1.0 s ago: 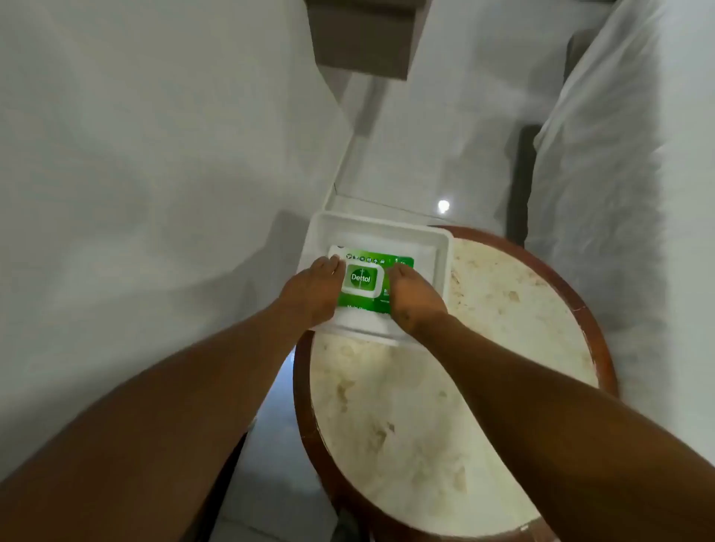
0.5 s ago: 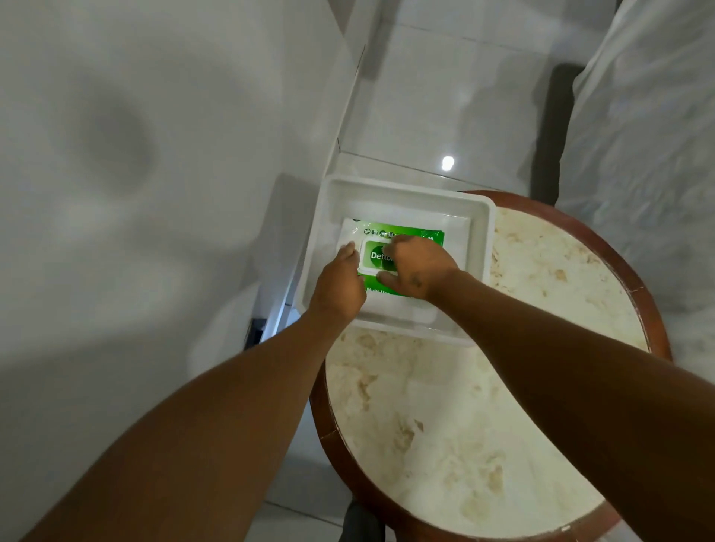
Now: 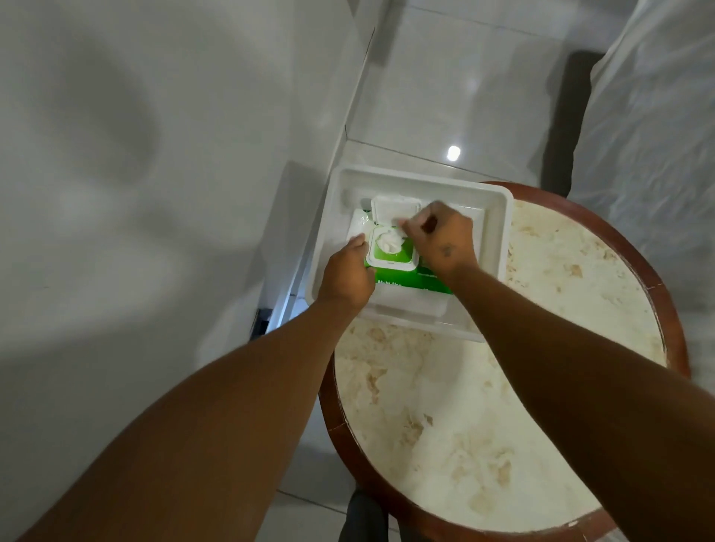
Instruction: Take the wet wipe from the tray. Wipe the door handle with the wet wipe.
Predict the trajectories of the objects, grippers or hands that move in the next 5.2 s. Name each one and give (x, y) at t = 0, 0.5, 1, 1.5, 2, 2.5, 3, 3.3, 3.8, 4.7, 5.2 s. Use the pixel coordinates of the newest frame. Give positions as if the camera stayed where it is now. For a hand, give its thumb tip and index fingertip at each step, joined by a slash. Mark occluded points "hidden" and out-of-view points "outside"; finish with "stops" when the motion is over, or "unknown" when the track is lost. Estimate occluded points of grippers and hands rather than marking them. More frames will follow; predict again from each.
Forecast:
white wet wipe: (390, 241) (395, 240) (410, 282) (377, 299) hidden hidden hidden hidden hidden hidden hidden
left hand: (366, 268)/(359, 235) (367, 269)/(363, 239) (369, 274)/(359, 238) (352, 273)/(377, 288) unknown
right hand: (400, 222)/(414, 226) (400, 236)/(405, 239) (411, 292)/(415, 288) (404, 276)/(397, 289) unknown

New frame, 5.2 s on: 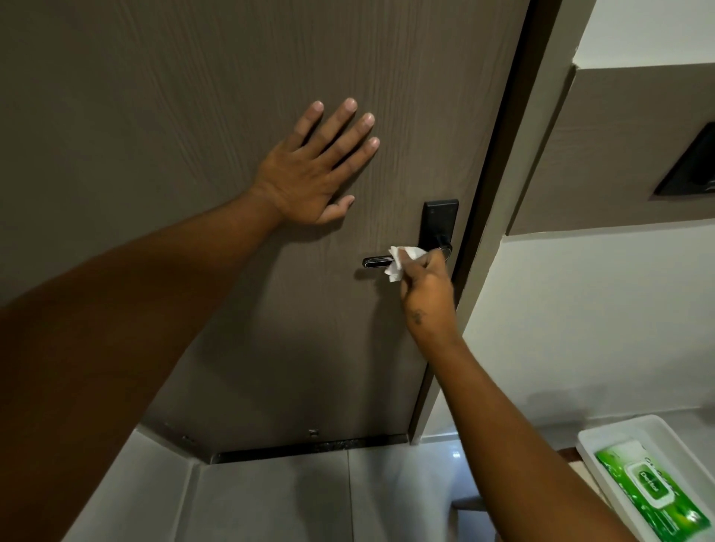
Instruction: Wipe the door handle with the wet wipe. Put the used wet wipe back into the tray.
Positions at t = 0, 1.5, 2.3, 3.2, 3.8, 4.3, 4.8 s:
white wet wipe: (402, 262) (443, 243) (414, 256) (384, 264) (439, 257) (413, 277) outside
left hand: (354, 189)/(371, 126) (352, 188)/(370, 126) (353, 188)/(372, 126) (352, 188)/(371, 128) (352, 188)/(372, 126) (395, 217)/(401, 158) (704, 389)/outside
right hand: (394, 257)/(402, 265) (433, 254)/(444, 244) (414, 263)/(419, 258) (386, 275)/(389, 260) (450, 259)/(450, 252) (434, 282)/(435, 281) outside

